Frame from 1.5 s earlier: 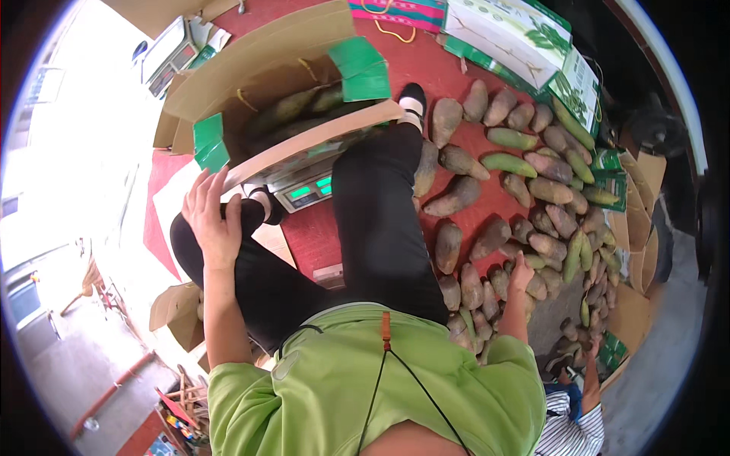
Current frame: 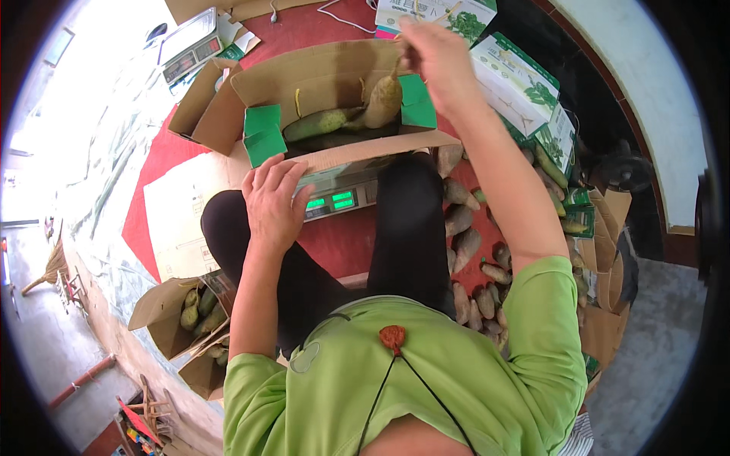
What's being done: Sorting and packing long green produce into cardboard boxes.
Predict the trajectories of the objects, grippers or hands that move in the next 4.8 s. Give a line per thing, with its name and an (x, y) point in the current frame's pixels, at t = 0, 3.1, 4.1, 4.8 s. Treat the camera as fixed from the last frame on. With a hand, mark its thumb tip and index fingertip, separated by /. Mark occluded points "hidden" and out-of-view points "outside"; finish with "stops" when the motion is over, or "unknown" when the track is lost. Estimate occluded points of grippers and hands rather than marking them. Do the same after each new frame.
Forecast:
yellowish-green radish: (383, 100) (351, 119) stops
open cardboard box of radishes: (185, 313) (193, 307) (232, 333) (232, 333)
left hand: (309, 187)/(302, 165) (218, 339)/(213, 333) (224, 357)/(228, 355) (245, 127)/(255, 140)
right hand: (408, 19)/(401, 38) (457, 237)/(456, 236) (450, 110)/(446, 111) (431, 90)/(428, 100)

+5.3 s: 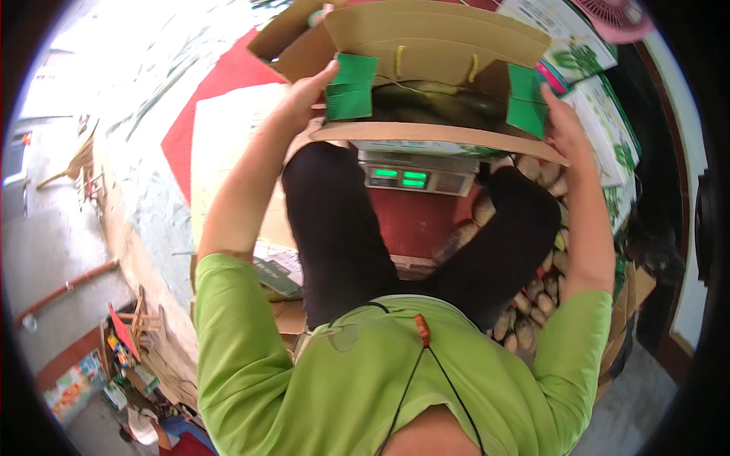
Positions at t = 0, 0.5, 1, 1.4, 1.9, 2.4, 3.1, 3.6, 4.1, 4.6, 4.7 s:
open cardboard box with green flaps: (433, 91) (269, 91) (225, 208) (225, 230) (249, 232) (272, 232) hidden hidden hidden hidden hidden
green and white printed cardboard box: (601, 131) (601, 131) (601, 131) (601, 131) (601, 131) (601, 131) (603, 126) (603, 131) (574, 123) (578, 115) (570, 110)
left hand: (335, 63)/(346, 82) (181, 102)/(207, 107) (175, 220)/(186, 221) (161, 201)/(157, 195) (240, 176)/(237, 161) (376, 127)/(383, 116) (415, 143)/(418, 131) (433, 143)/(428, 128) (433, 136)/(432, 123) (424, 142)/(425, 127) (425, 144)/(427, 128)
right hand: (544, 82)/(528, 93) (406, 8)/(405, 29) (253, 199)/(257, 189) (252, 211)/(260, 210) (514, 104)/(503, 89) (529, 222)/(526, 220) (610, 178)/(615, 172) (566, 197)/(587, 194) (570, 227)/(584, 228) (636, 120)/(642, 102) (612, 126)/(611, 118)

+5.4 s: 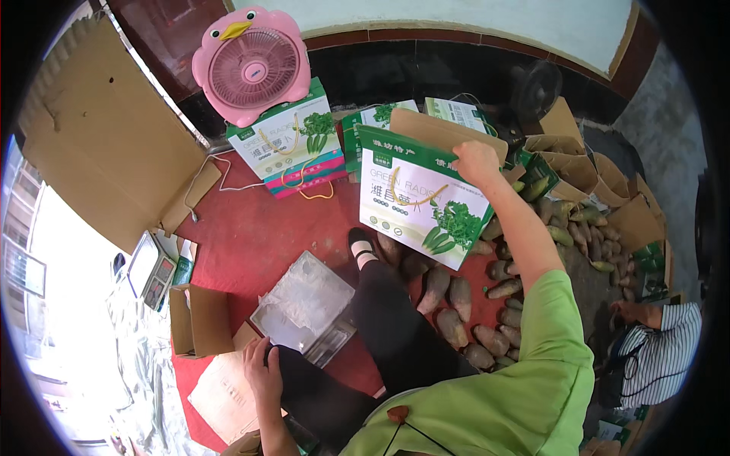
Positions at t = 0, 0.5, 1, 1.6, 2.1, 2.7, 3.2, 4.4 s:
green and white printed cardboard box: (424, 188) (305, 194) (280, 302) (278, 306) (271, 304) (270, 313) (278, 309) (274, 306)
long muddy brown radish: hidden hidden (508, 289) (508, 289) (508, 289) (509, 284) (508, 290) (293, 260)
left hand: (275, 351)/(267, 341) (265, 359)/(248, 342) (264, 363)/(255, 343) (266, 366)/(264, 355) (264, 368)/(261, 357) (262, 376)/(260, 365) (266, 380)/(266, 364) (265, 373)/(262, 359)
right hand: (456, 165)/(460, 160) (357, 202)/(352, 201) (308, 305)/(309, 303) (454, 332)/(452, 329) (471, 326)/(470, 325) (491, 297)/(489, 294) (494, 302)/(492, 296) (310, 255)/(297, 220)

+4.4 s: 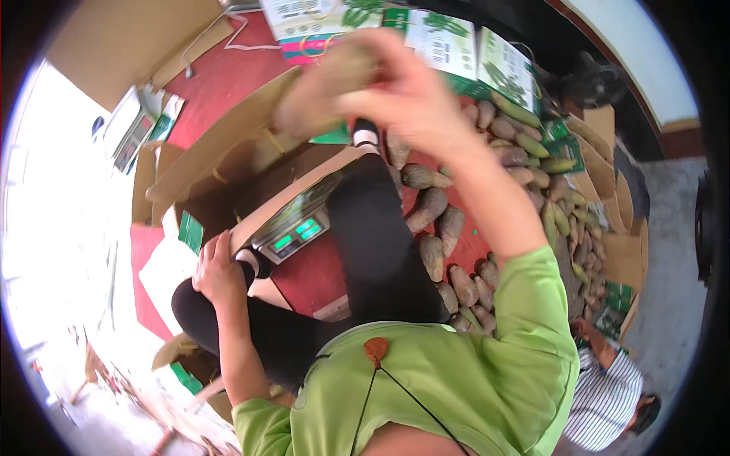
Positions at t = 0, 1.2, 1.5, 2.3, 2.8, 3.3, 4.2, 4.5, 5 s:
short muddy brown radish: (481, 187) (481, 187) (481, 187) (478, 210) (478, 216) (476, 141) (274, 168) hidden hidden
left hand: (225, 253)/(226, 233) (220, 250)/(222, 234) (217, 251)/(220, 233) (212, 248)/(210, 234) (215, 261)/(215, 239) (229, 256)/(230, 235) (227, 247)/(227, 233) stops
right hand: (341, 100)/(339, 53) (398, 133)/(398, 124) (459, 195)/(460, 190) (469, 215)/(477, 217) (471, 207)/(473, 216) (477, 152)/(485, 142) (280, 172)/(266, 152) (270, 125)/(266, 104) (450, 206)/(451, 200)

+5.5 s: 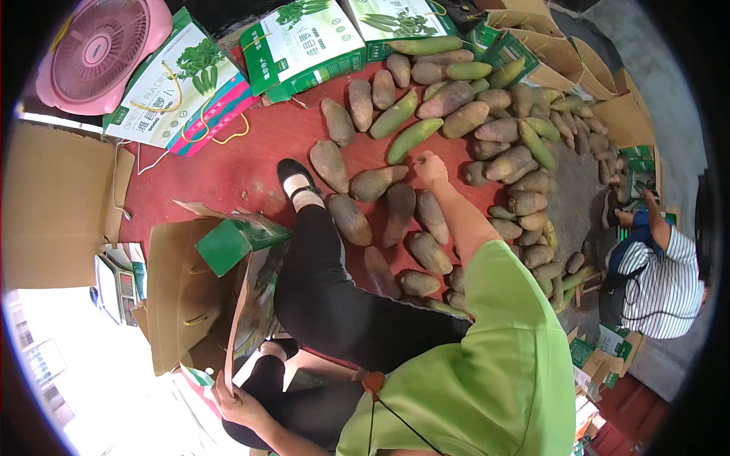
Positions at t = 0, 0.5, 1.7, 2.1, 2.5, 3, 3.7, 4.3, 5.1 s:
green and white printed cardboard box: (211, 296) (218, 297) (217, 309) (211, 323) (201, 308) (211, 300) (208, 295) (210, 295) (204, 290)
curved bright green radish: (413, 139) (412, 141) (273, 125) (172, 330) hidden hidden hidden hidden hidden
thick purplish-brown radish: hidden hidden hidden hidden hidden hidden (504, 297) (504, 297) (475, 285)
left hand: (228, 383)/(219, 373) (231, 392)/(221, 382) (237, 385)/(226, 372) (233, 380)/(226, 369) (230, 373)/(225, 364) (225, 371)/(219, 361) (214, 365)/(209, 359) (214, 365)/(206, 360) (209, 368)/(199, 360)
right hand: (415, 166)/(421, 157) (402, 145)/(425, 149) (291, 175)/(276, 97) (206, 308)/(166, 295) (225, 334)/(193, 321) (336, 227)/(332, 218) (467, 317)/(466, 311) (507, 322)/(508, 316) (488, 282)/(497, 271)

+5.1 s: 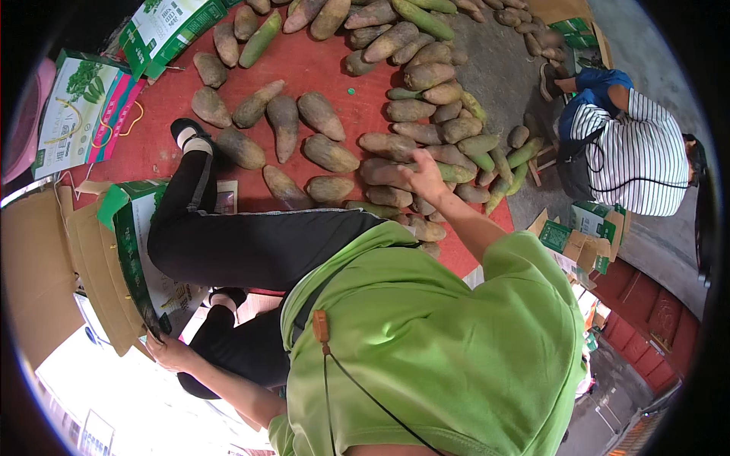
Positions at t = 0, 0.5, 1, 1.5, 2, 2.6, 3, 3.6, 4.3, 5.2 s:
green and white printed cardboard box: (131, 262) (124, 272) (131, 263) (129, 264) (136, 268) (133, 278) (132, 283) (134, 285) (138, 269) (137, 270)
thick purplish-brown radish: (390, 174) (406, 191) stops
long green radish: (453, 172) (453, 172) (453, 172) (438, 164) (436, 166) (275, 150) (84, 210) (110, 228) hidden hidden
left hand: (157, 334)/(147, 329) (153, 343)/(144, 340) (156, 337)/(148, 336) (157, 337)/(149, 337) (164, 336)/(154, 328) (173, 335)/(161, 323) (172, 331)/(165, 322) (171, 336)/(162, 324) (161, 332)/(154, 326) (173, 333)/(161, 320)
right hand: (401, 167)/(409, 153) (458, 180)/(461, 181) (468, 170)/(467, 175) (463, 174)/(466, 178) (450, 171)/(466, 171) (385, 102)/(384, 66) (75, 246)/(41, 218) (113, 264)/(99, 246) (435, 142)/(441, 139) (432, 125)/(430, 129)

